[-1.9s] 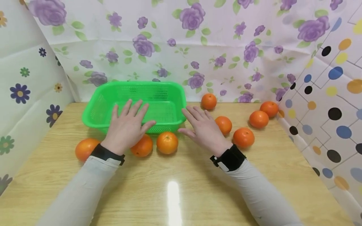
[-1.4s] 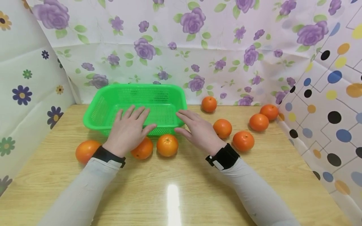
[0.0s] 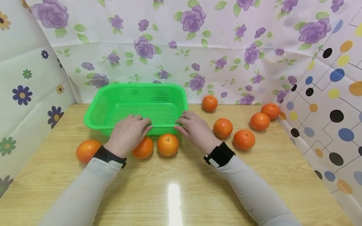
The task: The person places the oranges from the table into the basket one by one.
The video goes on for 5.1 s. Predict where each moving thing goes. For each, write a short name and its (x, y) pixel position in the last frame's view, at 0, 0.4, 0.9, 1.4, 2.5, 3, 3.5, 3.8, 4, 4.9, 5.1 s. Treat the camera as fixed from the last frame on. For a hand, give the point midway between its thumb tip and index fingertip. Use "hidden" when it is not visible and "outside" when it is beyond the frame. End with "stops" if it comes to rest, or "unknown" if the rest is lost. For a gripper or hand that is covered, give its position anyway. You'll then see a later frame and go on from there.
green plastic basket: (137, 109) (140, 109) (147, 109) (154, 110) (167, 110) (172, 110) (174, 110) stops
left hand: (150, 127) (151, 128) (152, 127) (152, 128) (152, 126) (154, 127) (153, 125) (142, 128) (128, 131) (103, 145) (104, 146)
right hand: (174, 126) (177, 126) (183, 127) (189, 127) (201, 128) (205, 129) stops

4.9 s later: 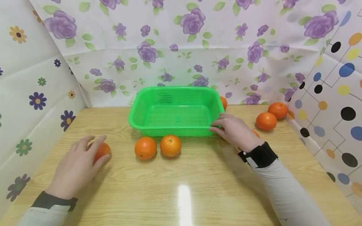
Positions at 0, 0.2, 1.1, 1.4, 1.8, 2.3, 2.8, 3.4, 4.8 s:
orange: (99, 153) (99, 153) (99, 152) (98, 152) (99, 148) (106, 129) (120, 116) (141, 108) (153, 117)
left hand: (108, 146) (110, 147) (108, 151) (107, 151) (107, 146) (113, 130) (126, 115) (145, 105) (157, 116)

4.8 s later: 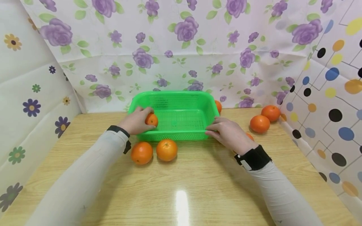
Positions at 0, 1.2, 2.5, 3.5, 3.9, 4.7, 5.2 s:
left hand: (153, 120) (154, 121) (151, 119) (149, 117) (148, 115) (150, 129) (152, 140)

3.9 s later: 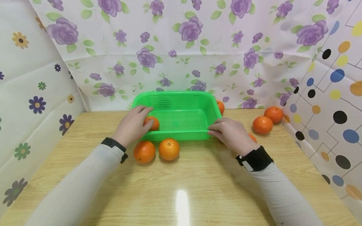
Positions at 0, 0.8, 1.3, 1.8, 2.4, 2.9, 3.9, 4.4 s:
left hand: (152, 114) (154, 128) (155, 139) (153, 146) (153, 150) (153, 151) (150, 152) (149, 152)

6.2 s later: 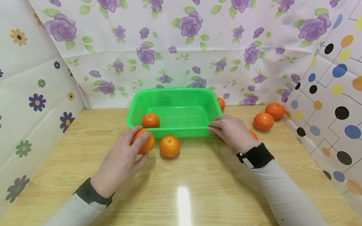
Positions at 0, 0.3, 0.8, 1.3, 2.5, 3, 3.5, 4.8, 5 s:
orange: (143, 142) (142, 137) (143, 128) (143, 117) (146, 102) (149, 101) (152, 101) (153, 105) (153, 106)
left hand: (147, 144) (146, 139) (147, 131) (147, 120) (149, 103) (153, 101) (156, 100) (158, 105) (157, 106)

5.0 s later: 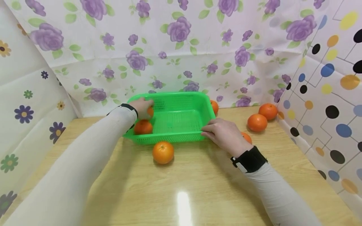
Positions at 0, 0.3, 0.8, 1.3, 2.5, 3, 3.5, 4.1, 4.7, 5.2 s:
left hand: (150, 111) (149, 114) (150, 115) (150, 114) (159, 104) (161, 107) (165, 118) (167, 130) (170, 144) (173, 153)

